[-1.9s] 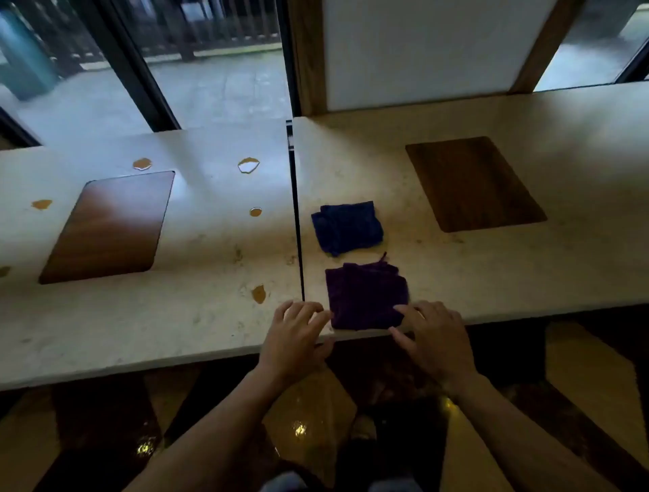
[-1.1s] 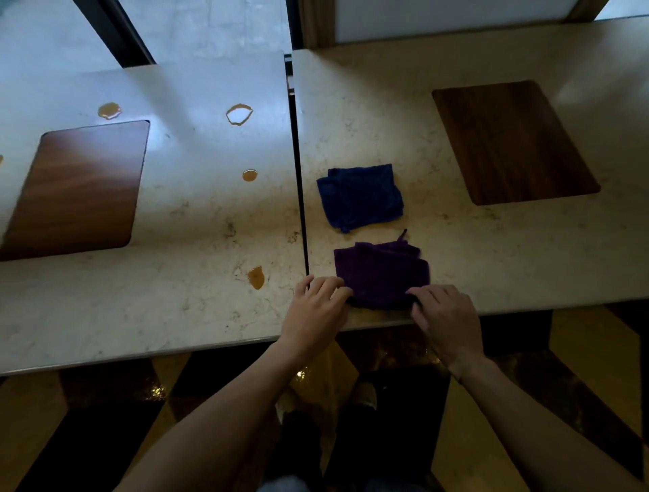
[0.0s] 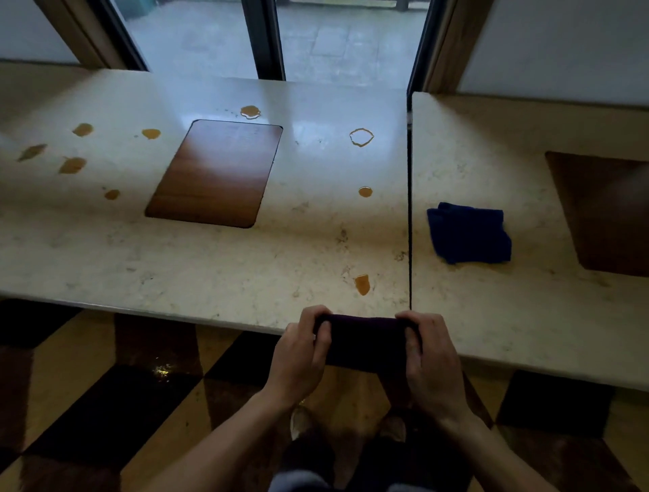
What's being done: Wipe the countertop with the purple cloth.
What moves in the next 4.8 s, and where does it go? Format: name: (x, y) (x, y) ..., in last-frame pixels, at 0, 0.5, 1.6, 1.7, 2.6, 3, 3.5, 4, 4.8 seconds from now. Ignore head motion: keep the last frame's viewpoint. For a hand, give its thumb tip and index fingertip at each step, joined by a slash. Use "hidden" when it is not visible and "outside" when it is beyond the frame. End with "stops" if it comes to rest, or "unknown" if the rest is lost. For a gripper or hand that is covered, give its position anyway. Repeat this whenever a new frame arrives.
purple cloth: (366, 342) (368, 306) (368, 253) (371, 230) (376, 108) (372, 97) (348, 153) (351, 307) (320, 193)
left hand: (328, 324)/(329, 315) (339, 270)/(340, 269) (245, 191)/(235, 181) (243, 183)/(232, 175) (245, 188)/(228, 183) (249, 181)/(229, 177) (246, 183)/(230, 172) (227, 205)/(216, 188) (203, 193)/(202, 183)
right hand: (408, 329)/(401, 315) (403, 277)/(397, 268) (335, 249)/(357, 223) (337, 229)/(359, 206) (348, 105)/(364, 88) (344, 94)/(353, 83) (321, 157)/(325, 135) (302, 320)/(325, 287) (288, 185)/(302, 166)

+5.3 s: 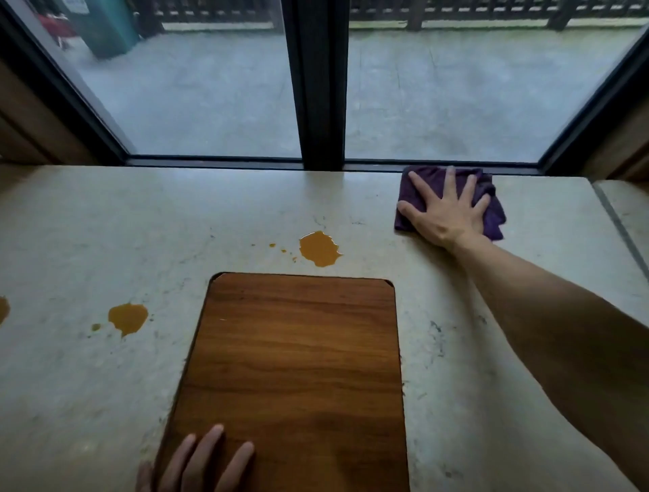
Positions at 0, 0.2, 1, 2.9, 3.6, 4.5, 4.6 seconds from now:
purple cloth: (449, 201) (398, 192) outside (283, 224) outside outside outside
left hand: outside/(247, 445) (268, 489)/(245, 442) outside outside outside outside outside
right hand: (400, 203)/(415, 174) (352, 197)/(367, 166) outside (242, 238)/(250, 209) outside outside outside

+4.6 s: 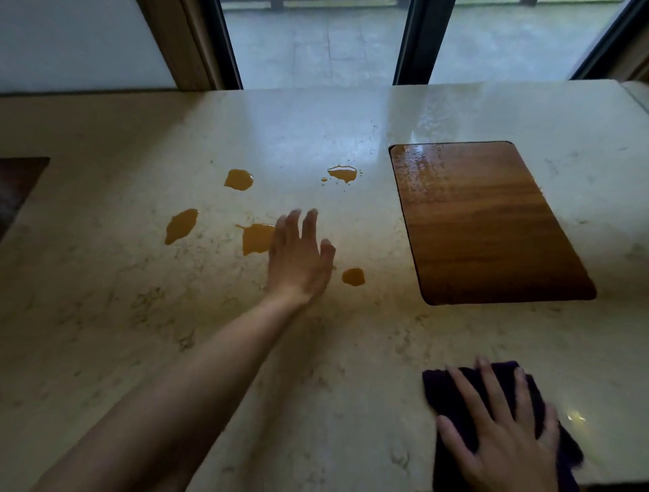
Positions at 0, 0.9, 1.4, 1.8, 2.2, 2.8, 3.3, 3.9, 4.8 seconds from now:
purple cloth: (497, 426) (438, 106) (389, 153) (440, 325) (423, 452) (383, 212) (362, 107) (338, 169) (296, 404)
left hand: (323, 239)/(309, 211) (323, 219)/(308, 193) (326, 207)/(312, 181) (324, 211)/(310, 187) (322, 209)/(307, 186) (321, 205)/(310, 184) (325, 222)/(311, 198) (317, 210)/(315, 188) (144, 226)/(143, 200)
right hand: (433, 420)/(447, 364) (408, 99)/(423, 89) (360, 152)/(355, 134) (396, 324)/(391, 283) (369, 466)/(379, 404) (350, 200)/(359, 180) (333, 100)/(336, 88) (309, 179)/(306, 157) (268, 370)/(290, 329)

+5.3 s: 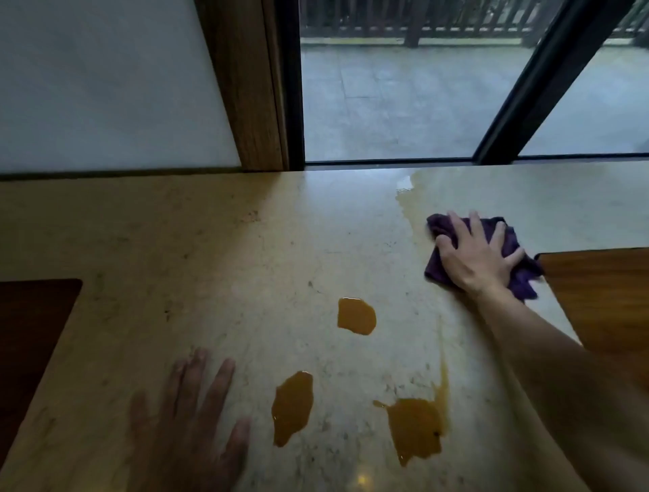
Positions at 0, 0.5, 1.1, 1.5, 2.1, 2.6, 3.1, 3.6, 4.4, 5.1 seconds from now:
purple cloth: (481, 256) (394, 196) outside outside (409, 432) (370, 205) (350, 243) outside outside (333, 196)
left hand: (246, 409)/(222, 370) (245, 414)/(225, 369) (241, 419)/(226, 362) (238, 423)/(224, 362) (239, 417)/(226, 359) (245, 432)/(228, 371) (244, 425)/(228, 368) (246, 423)/(232, 367) (241, 414)/(227, 361) (245, 432)/(230, 369)
right hand: (442, 231)/(449, 210) (365, 194)/(361, 174) (425, 484)/(421, 415) outside (362, 390)/(394, 352) (334, 195)/(342, 177) (310, 248)/(301, 222) outside outside (297, 187)/(306, 170)

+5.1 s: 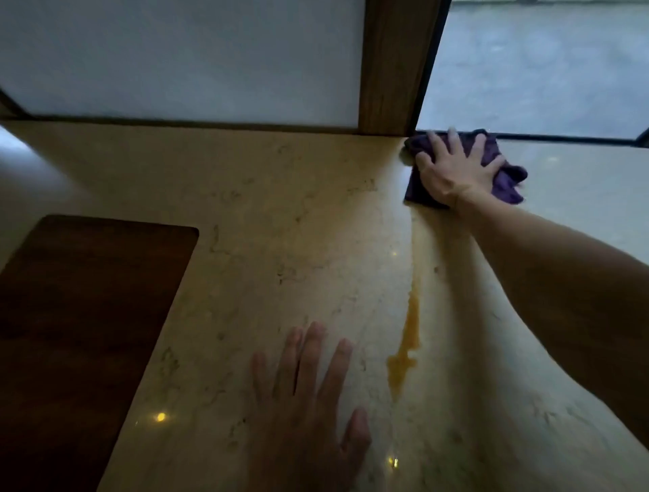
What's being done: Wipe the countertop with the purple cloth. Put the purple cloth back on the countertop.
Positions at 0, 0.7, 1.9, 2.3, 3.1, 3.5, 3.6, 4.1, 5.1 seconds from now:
purple cloth: (462, 169) (428, 327) outside outside hidden hidden hidden outside outside
left hand: (355, 417)/(341, 346) (330, 412)/(331, 353) outside outside unknown
right hand: (422, 155)/(431, 135) (370, 323)/(361, 281) outside outside unknown

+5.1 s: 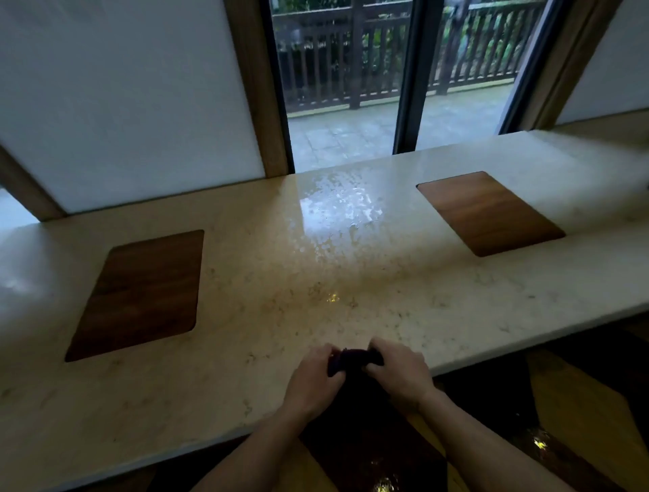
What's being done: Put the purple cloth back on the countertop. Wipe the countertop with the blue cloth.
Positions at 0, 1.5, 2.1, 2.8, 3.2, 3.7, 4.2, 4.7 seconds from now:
purple cloth: (355, 363) outside outside outside outside stops
left hand: (348, 365)/(348, 352) outside outside outside outside outside outside/(648, 183) outside
right hand: (369, 361)/(372, 355) outside outside outside outside outside outside outside

